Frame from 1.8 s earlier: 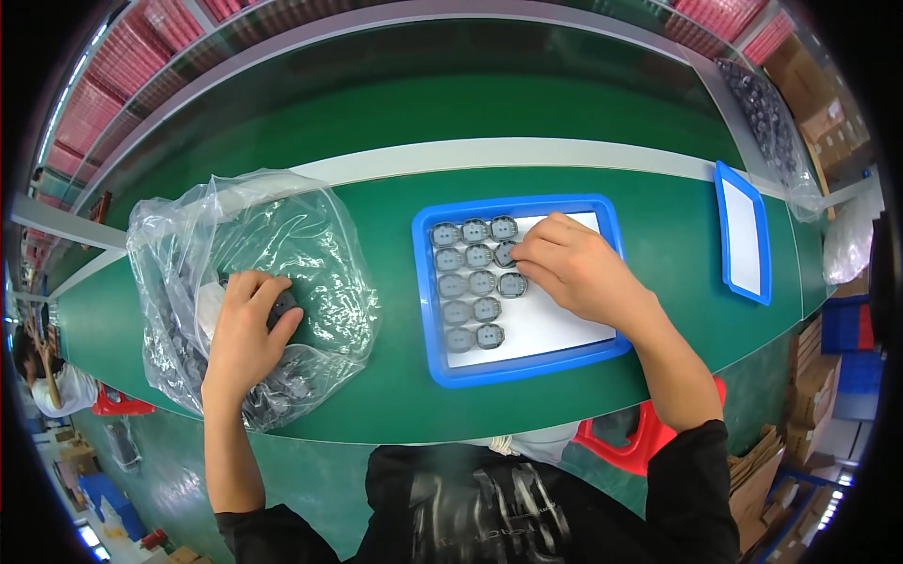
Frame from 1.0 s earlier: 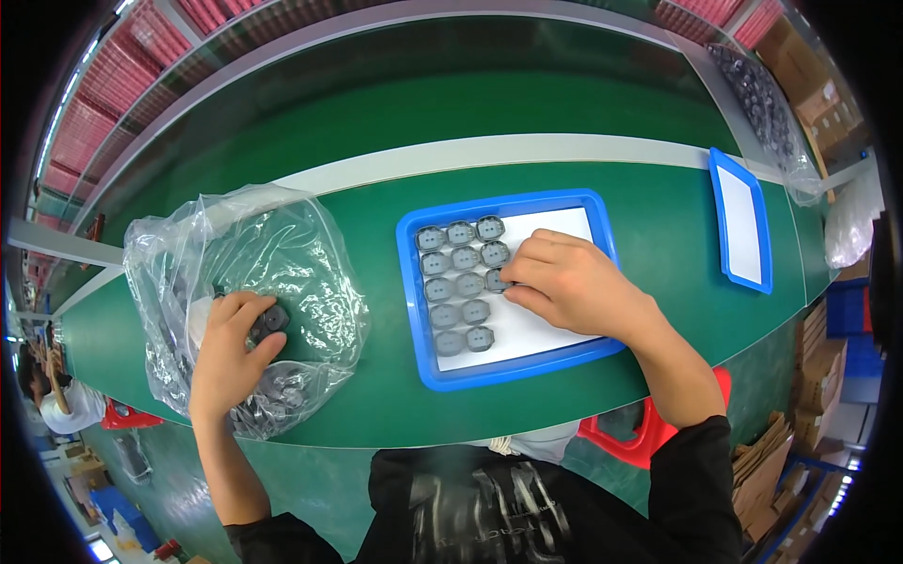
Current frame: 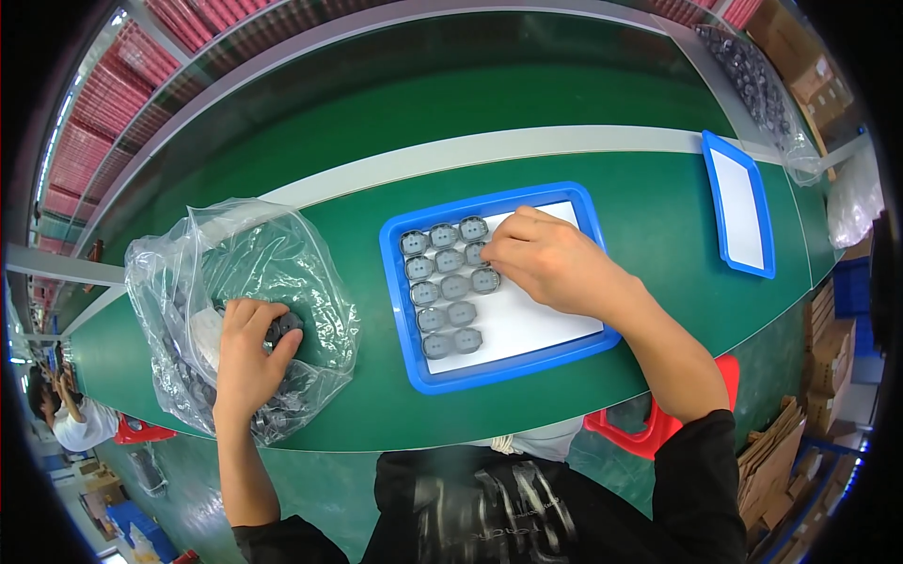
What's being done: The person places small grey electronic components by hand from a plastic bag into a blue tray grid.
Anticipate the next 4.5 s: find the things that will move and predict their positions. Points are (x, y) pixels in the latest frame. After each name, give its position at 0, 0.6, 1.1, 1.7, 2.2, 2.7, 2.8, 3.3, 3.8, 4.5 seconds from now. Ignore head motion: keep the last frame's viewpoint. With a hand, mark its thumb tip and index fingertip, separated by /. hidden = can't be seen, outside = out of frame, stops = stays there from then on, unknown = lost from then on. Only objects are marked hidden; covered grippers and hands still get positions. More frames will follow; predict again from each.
grey electronic component: hidden hidden hidden hidden (335, 336) (366, 335) (449, 325) (471, 315) (493, 305) (493, 305)
left hand: (292, 338)/(283, 315) (282, 320)/(270, 294) (328, 339)/(323, 317) (319, 365)/(334, 337) (330, 356)/(326, 322) (362, 357)/(364, 318) (434, 348)/(448, 306) (487, 327)/(506, 300) (389, 317)/(400, 274) (301, 321)/(320, 299)
right hand: (500, 266)/(494, 258) (496, 297)/(492, 267) (578, 185)/(576, 167) (579, 178)/(576, 164) (577, 180)/(575, 164) (573, 182)/(570, 167) stops

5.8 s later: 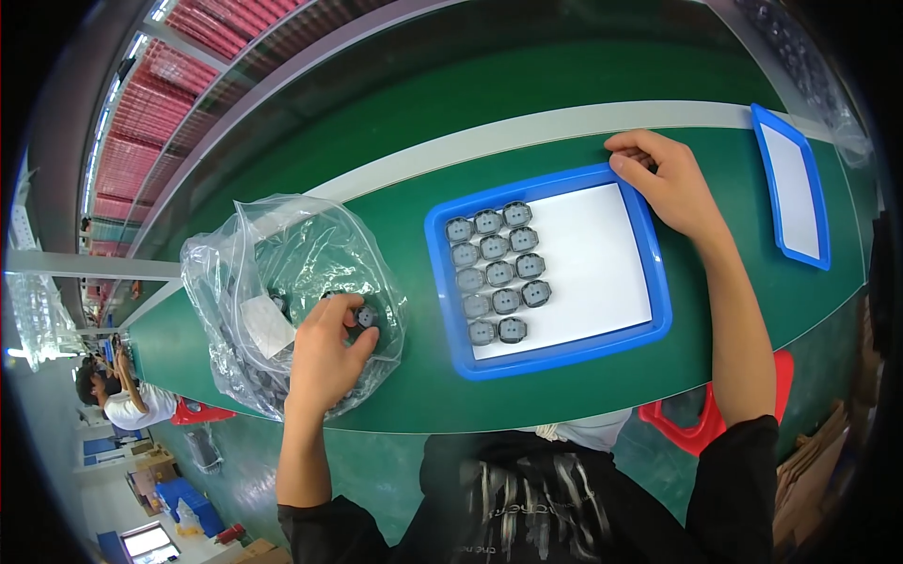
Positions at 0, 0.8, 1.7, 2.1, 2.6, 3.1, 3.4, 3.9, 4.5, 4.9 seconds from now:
grey electronic component: (365, 317) (547, 320) stops
grey electronic component: (338, 300) (338, 300) (338, 300) (338, 300) (338, 300) (338, 300) (338, 300) (331, 302) (565, 211) (550, 206)
left hand: (371, 330)/(357, 310) (532, 339)/(552, 310) (525, 342)/(551, 316) (514, 345)/(552, 302) (522, 350)/(546, 299) (525, 345)/(551, 305) (516, 342)/(546, 303) (334, 319)/(330, 292) (552, 227)/(560, 198) (540, 217)/(551, 195)

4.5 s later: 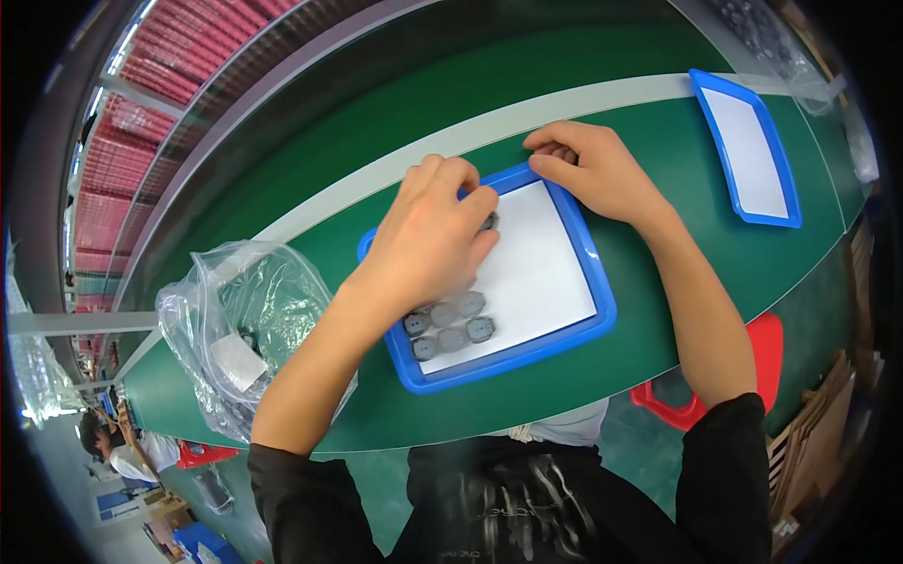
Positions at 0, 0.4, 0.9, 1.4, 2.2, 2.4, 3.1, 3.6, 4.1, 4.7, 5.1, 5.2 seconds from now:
grey electronic component: hidden hidden hidden hidden hidden hidden hidden hidden hidden (403, 294) (485, 249) (486, 247)
clear plastic bag of components: (251, 338) (251, 338) (262, 341) (274, 352) (284, 351) (281, 354) (263, 355) stops
left hand: (480, 238)/(484, 209) (469, 230)/(477, 207) (273, 307)/(268, 300) (280, 331)/(251, 318) (280, 330)/(252, 325) (294, 325)/(276, 309) (304, 319)/(296, 296) (342, 316)/(321, 312) (333, 341)/(333, 315) (393, 309)/(398, 271) (471, 265)/(488, 237) (472, 264)/(490, 239)

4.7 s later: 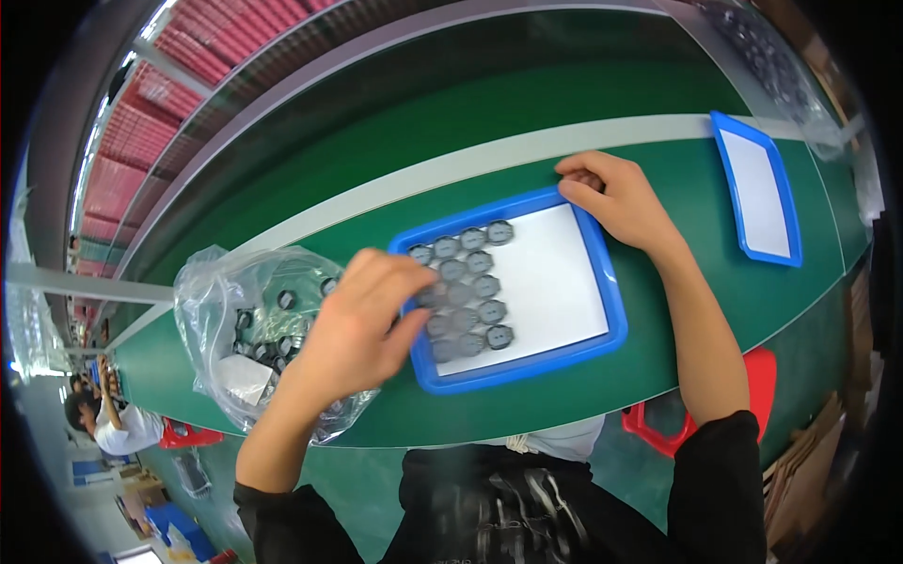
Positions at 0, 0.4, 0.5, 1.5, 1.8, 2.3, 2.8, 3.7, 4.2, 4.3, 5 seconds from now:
grey electronic component: (430, 296) (511, 262) (512, 260) (507, 255) stops
grey electronic component: hidden hidden hidden hidden (330, 302) (431, 294) (521, 279) stops
left hand: (418, 310)/(429, 273) (494, 276)/(514, 251) (495, 276)/(515, 253) (329, 298)/(317, 276) (338, 308)/(322, 288) (427, 314)/(420, 280) (514, 296)/(519, 267) (512, 291)/(526, 263) (503, 296)/(518, 264) (501, 297)/(517, 265) (494, 350)/(516, 312)

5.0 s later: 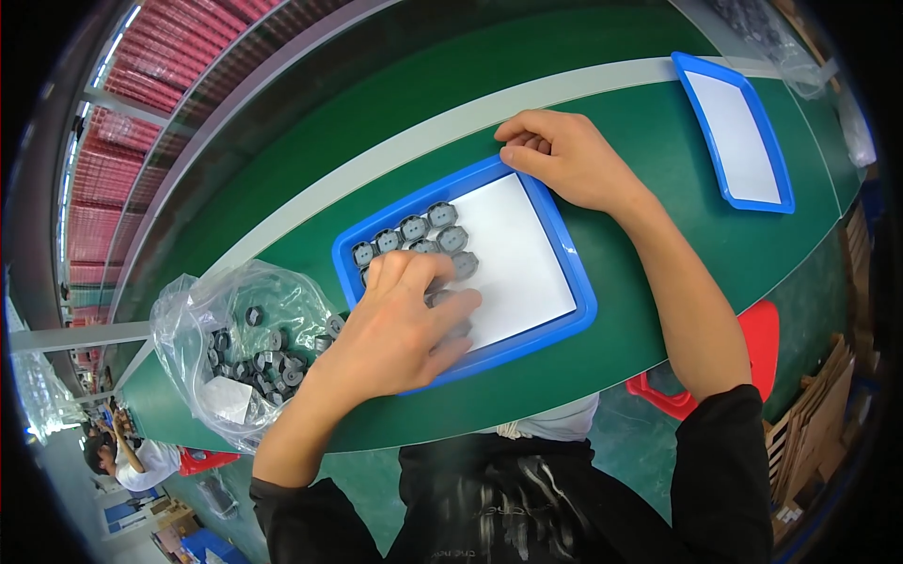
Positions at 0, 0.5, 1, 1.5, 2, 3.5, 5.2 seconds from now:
left hand: (456, 341)/(471, 299) (465, 309)/(478, 273) (434, 241)/(464, 225) (431, 235)/(459, 190) (454, 266)/(476, 203) (306, 309)/(297, 295) (386, 302)/(390, 266)
right hand: (508, 153)/(504, 139) (509, 154)/(505, 141) (509, 154)/(505, 141) (507, 153)/(505, 141) (508, 155)/(506, 142) (539, 137)/(535, 126) (512, 154)/(509, 139)

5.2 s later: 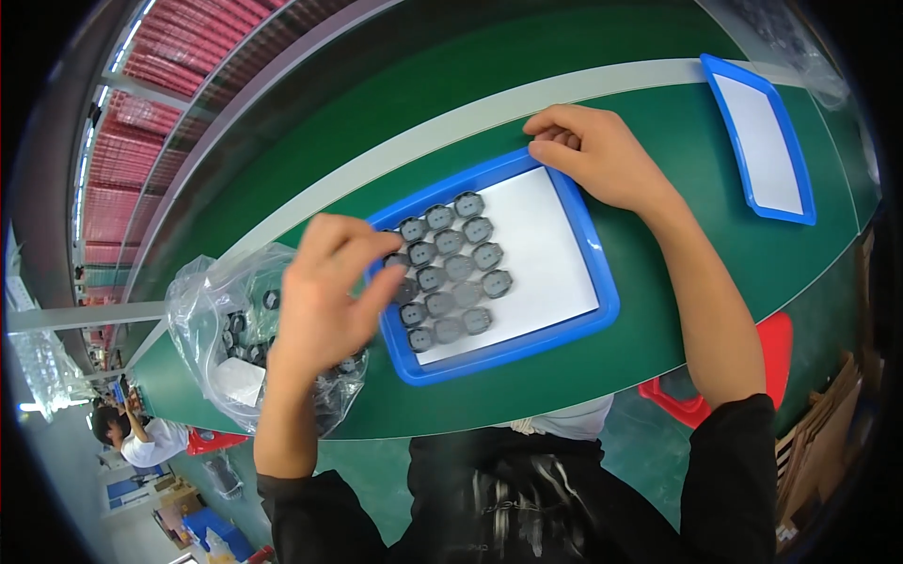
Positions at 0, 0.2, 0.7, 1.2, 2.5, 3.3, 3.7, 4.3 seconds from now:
left hand: (404, 291)/(409, 255) (379, 317)/(386, 276) (392, 302)/(399, 282) (378, 301)/(392, 279) (502, 332)/(511, 313) (488, 339)/(495, 310) (473, 343)/(477, 298) (500, 328)/(518, 305)

